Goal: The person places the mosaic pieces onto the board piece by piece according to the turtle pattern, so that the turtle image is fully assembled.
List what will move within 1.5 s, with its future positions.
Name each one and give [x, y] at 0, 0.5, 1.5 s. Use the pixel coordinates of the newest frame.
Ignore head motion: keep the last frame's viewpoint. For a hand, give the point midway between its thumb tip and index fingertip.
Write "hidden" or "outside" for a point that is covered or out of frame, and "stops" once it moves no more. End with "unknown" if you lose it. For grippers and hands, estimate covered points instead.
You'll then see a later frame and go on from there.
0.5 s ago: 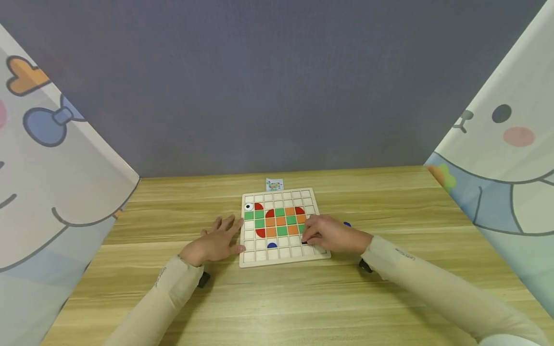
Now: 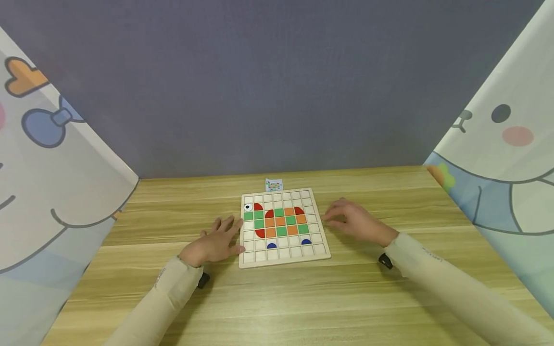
blue mosaic piece: [347, 226] [347, 227] [333, 227]
right hand: [327, 226] [347, 232] [333, 231]

